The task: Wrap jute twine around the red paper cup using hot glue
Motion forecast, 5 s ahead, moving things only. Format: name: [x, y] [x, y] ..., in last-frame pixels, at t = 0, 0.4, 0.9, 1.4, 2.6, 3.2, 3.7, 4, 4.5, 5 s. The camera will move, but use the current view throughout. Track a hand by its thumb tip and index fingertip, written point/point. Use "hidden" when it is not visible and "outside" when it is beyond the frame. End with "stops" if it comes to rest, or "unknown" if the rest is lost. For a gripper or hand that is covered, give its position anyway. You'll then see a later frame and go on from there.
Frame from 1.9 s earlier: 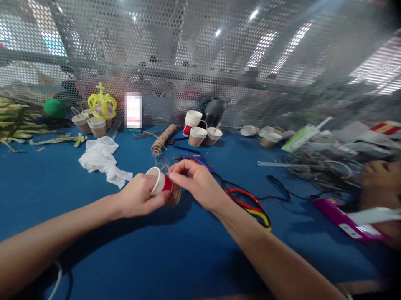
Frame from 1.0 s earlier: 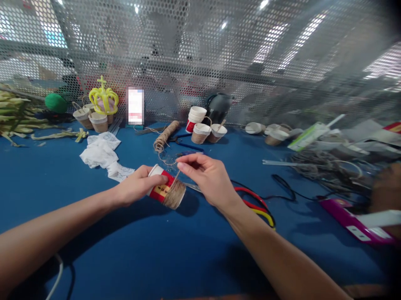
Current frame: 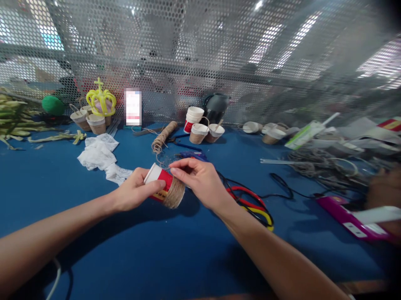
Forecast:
red paper cup partly wrapped in twine: [165, 186] [166, 187] [156, 170] [157, 171] [162, 180] [160, 183] [159, 183] stops
blue hot glue gun: [195, 155] [195, 155] [195, 155] [195, 155] [195, 155] [195, 155] [198, 156] [207, 149] [200, 178] [198, 183]
jute twine strand: [169, 168] [168, 169] [171, 161] [153, 159] stops
left hand: [168, 183]/[164, 191] [166, 181]/[163, 189] [153, 158]/[159, 158] [157, 161]/[163, 160] [165, 180]/[158, 187] [163, 176]/[152, 185] [160, 176]/[154, 184] [160, 175]/[154, 184] [158, 173]/[152, 182] [159, 173]/[157, 183]
right hand: [172, 170]/[170, 168] [171, 171]/[169, 169] [175, 164]/[174, 163] [168, 175]/[171, 167] [172, 169]/[163, 170] [204, 141]/[198, 148] [198, 164]/[201, 164] [201, 164]/[204, 164] [192, 191]/[203, 199] [192, 194]/[208, 205]

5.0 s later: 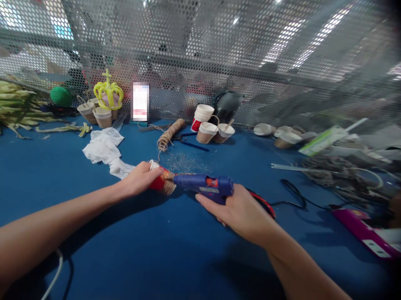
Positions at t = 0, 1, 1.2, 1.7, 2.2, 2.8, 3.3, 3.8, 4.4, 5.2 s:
left hand: [163, 171]/[162, 182] [163, 173]/[154, 180] [163, 173]/[153, 181] [163, 174]/[154, 182] [162, 174]/[154, 183] [164, 174]/[155, 183] [163, 174]/[158, 185] [164, 174]/[159, 185] [163, 173]/[157, 184] [162, 176]/[154, 185]
right hand: [198, 195]/[215, 209] [199, 193]/[209, 203] [200, 193]/[213, 206] [201, 193]/[215, 208] [201, 195]/[215, 210] [202, 196]/[218, 212] stops

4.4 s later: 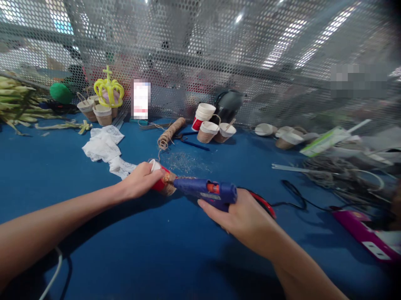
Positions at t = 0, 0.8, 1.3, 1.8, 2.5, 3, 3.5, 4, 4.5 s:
blue hot glue gun: [209, 190] [210, 181] [209, 180] [210, 181] [211, 186] [211, 183] [208, 192] [211, 181] [205, 178]
right hand: [202, 199]/[218, 212] [200, 192]/[219, 212] [200, 190]/[220, 209] [202, 192]/[220, 210] [202, 196]/[216, 212] [202, 195]/[217, 211] [202, 202]/[213, 214] [202, 193]/[216, 209] [198, 188]/[210, 201]

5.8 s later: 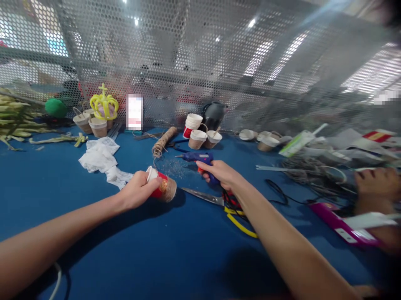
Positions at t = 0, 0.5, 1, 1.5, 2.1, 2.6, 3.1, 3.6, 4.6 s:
red paper cup partly wrapped in twine: [162, 186] [165, 189] [170, 198] [168, 197] [169, 197] [169, 195] [169, 194] [169, 196] [159, 178]
blue hot glue gun: [201, 159] [198, 162] [193, 166] stops
jute twine strand: [154, 162] [154, 162] [174, 175] [180, 178] [178, 180] [177, 180] [174, 174] [174, 172] [153, 163]
left hand: [160, 180]/[152, 189] [166, 190]/[154, 201] [170, 188]/[159, 199] [169, 187]/[165, 194] [169, 190]/[164, 199] [169, 189]/[161, 198] [169, 193]/[161, 203] [169, 200]/[163, 210] [160, 167]/[165, 173]
right hand: [196, 162]/[201, 172] [177, 162]/[177, 176] [176, 170]/[174, 174] [180, 168]/[179, 169] [175, 171]/[176, 173] [175, 171]/[175, 174] [173, 176]/[172, 178] [173, 176]/[173, 177] [163, 188]/[167, 165]

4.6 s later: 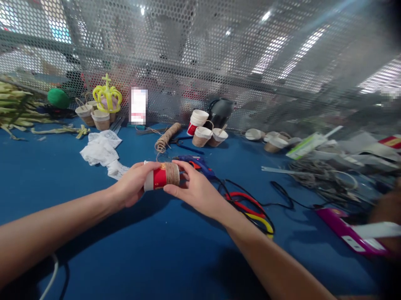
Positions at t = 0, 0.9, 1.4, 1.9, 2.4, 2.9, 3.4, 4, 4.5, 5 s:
red paper cup partly wrapped in twine: [162, 175] [162, 180] [159, 184] stops
blue hot glue gun: [198, 164] [198, 164] [198, 164] [198, 164] [215, 140] [214, 164] [204, 184] stops
left hand: [163, 163]/[167, 169] [169, 168]/[170, 174] [167, 173]/[165, 178] [161, 176]/[158, 183] [161, 177]/[156, 185] [160, 176]/[155, 183] [163, 176]/[162, 184] [164, 176]/[162, 184] [164, 177]/[162, 184] [165, 177]/[158, 185]
right hand: [165, 185]/[170, 162] [175, 193]/[173, 171] [172, 199]/[170, 177] [203, 164]/[205, 162] [208, 160]/[208, 157] [205, 178]/[208, 186] [195, 195]/[207, 204] [195, 196]/[204, 204] stops

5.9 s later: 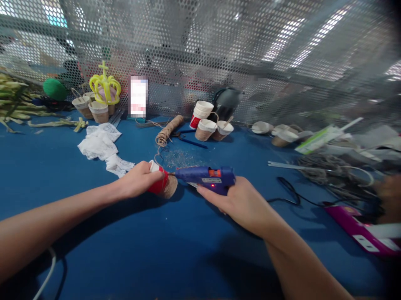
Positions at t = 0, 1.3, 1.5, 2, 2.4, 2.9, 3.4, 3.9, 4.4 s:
red paper cup partly wrapped in twine: hidden [162, 181] [162, 181] [164, 182] [166, 182] [168, 182] [170, 185] [170, 188] [169, 191]
blue hot glue gun: [209, 178] [209, 181] [209, 180] [206, 176] [209, 174] [216, 153] [197, 151] stops
jute twine strand: [157, 153] [157, 153] [157, 153] [157, 153] [157, 153] [157, 153] [157, 153] [177, 171] [183, 171]
right hand: [200, 188]/[207, 196] [200, 191]/[210, 200] [201, 189]/[205, 196] [199, 184]/[203, 192] [200, 183]/[217, 199] [211, 159]/[214, 166] [194, 152]/[196, 158] [179, 162]/[176, 166] [186, 157]/[184, 162]

